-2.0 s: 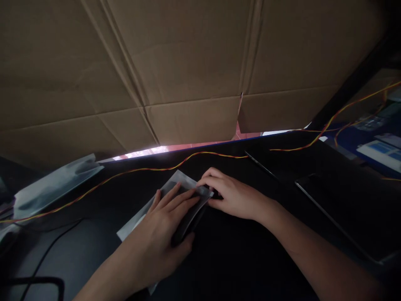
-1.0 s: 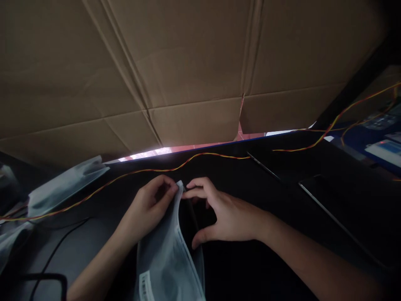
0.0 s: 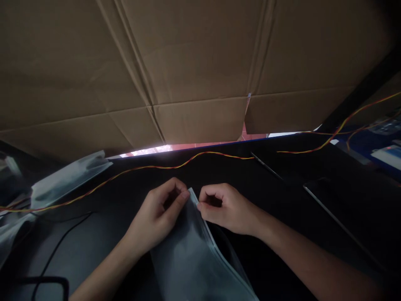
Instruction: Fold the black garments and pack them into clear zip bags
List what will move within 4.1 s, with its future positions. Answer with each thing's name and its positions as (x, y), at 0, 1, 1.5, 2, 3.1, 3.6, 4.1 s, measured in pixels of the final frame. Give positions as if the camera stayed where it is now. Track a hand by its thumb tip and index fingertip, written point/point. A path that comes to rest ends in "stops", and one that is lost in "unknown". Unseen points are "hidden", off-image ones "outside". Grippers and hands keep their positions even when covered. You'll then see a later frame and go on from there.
clear zip bag with barcode label: (191, 258) (124, 269) (73, 278) (73, 278) (73, 278) (73, 278) (164, 244)
right hand: (197, 211)/(207, 214) (201, 213)/(221, 223) (202, 206)/(225, 213) (202, 209)/(218, 216) (201, 205)/(206, 172) stops

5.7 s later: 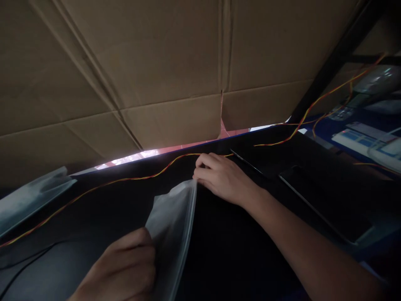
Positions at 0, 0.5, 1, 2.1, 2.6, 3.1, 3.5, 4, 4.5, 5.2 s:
clear zip bag with barcode label: (170, 236) (176, 247) (177, 238) hidden outside stops
black garment: hidden (182, 228) (183, 216) (189, 206) (176, 220) (199, 197) (182, 207) (177, 211) (185, 221) (186, 226)
right hand: (196, 178)/(198, 185) (201, 204)/(204, 206) (185, 210)/(189, 206) (193, 198)/(187, 185) (180, 269)/(174, 225) (228, 152)/(227, 144) (202, 182)/(212, 191) (198, 214)/(201, 212) (216, 251)/(212, 239) (209, 183)/(195, 174)

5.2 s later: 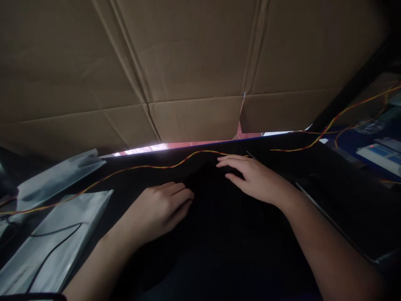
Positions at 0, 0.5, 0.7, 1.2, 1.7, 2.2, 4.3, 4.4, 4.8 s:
black garment: (204, 213) (207, 213) (210, 213) (209, 213) (210, 218) (209, 219) (206, 220) (206, 218) (215, 222)
left hand: (186, 200)/(190, 202) (176, 232)/(182, 188) (182, 231)/(181, 188) (171, 267)/(189, 190) (181, 234)/(185, 196) (180, 198)/(179, 179) unknown
right hand: (227, 178)/(214, 168) (245, 164)/(232, 162) (237, 154)/(236, 153) (233, 166)/(227, 166) (222, 200)/(225, 200) (245, 184)/(241, 181) (260, 216)/(255, 209) (257, 212)/(248, 205) (259, 230)/(246, 226)

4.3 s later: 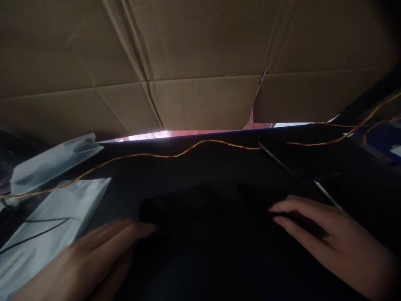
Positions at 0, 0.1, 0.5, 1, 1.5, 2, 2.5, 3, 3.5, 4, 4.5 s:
clear zip bag with barcode label: (51, 224) (51, 224) (51, 224) (51, 224) (51, 224) (51, 224) (51, 224) (51, 224) (51, 224) (111, 221) (161, 219)
black garment: (210, 217) (211, 218) (221, 221) (218, 220) (218, 222) (220, 219) (215, 216) (208, 216) (207, 216) (206, 227) (207, 224)
right hand: (275, 220)/(268, 210) (271, 215)/(259, 205) (273, 236)/(257, 229) (303, 207)/(312, 208) (263, 230)/(251, 221) (248, 208)/(255, 207) (247, 210)/(236, 202) (252, 155)/(244, 155) (210, 181)/(200, 187) (195, 201)/(184, 202) (197, 196)/(193, 206)

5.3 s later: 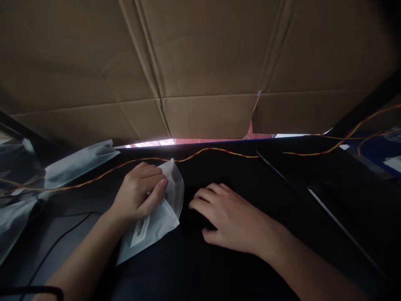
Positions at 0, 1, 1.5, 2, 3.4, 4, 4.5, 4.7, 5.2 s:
clear zip bag with barcode label: (152, 217) (167, 214) (169, 230) (179, 234) (175, 241) (171, 240) (179, 253) (174, 252) (174, 251)
black garment: (204, 213) (196, 214) (188, 221) (189, 226) (182, 237) (175, 235) (183, 244) (181, 245) (190, 237)
left hand: (165, 181)/(155, 198) (188, 196)/(183, 210) (183, 238)/(199, 178) (205, 229)/(214, 182) (192, 215)/(202, 180) (189, 211)/(195, 168) (199, 225)/(200, 170) (191, 185)/(189, 193) (184, 184)/(181, 191)
right hand: (202, 231)/(192, 215) (182, 224)/(176, 219) (182, 245)/(175, 233) (165, 228)/(159, 209) (185, 244)/(186, 248) (183, 222)/(180, 223) (196, 185)/(195, 192) (191, 193)/(195, 194) (189, 253)/(189, 220)

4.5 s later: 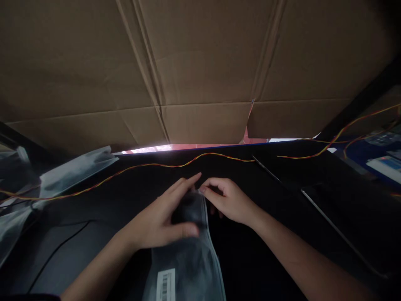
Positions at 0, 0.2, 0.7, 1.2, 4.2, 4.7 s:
clear zip bag with barcode label: (185, 255) (180, 255) (181, 253) (186, 256) (126, 258) (128, 256)
black garment: (188, 247) (186, 248) (194, 239) (201, 252) (126, 258) (128, 256)
left hand: (204, 227)/(202, 174) (194, 189)/(192, 197) (188, 188)/(185, 195) (195, 194)/(192, 205) (126, 284)/(138, 243) (129, 282)/(138, 243)
right hand: (198, 189)/(198, 196) (194, 197)/(197, 198) (195, 254)/(193, 223) (187, 216)/(203, 210) (361, 221)/(362, 214) (373, 211)/(361, 211)

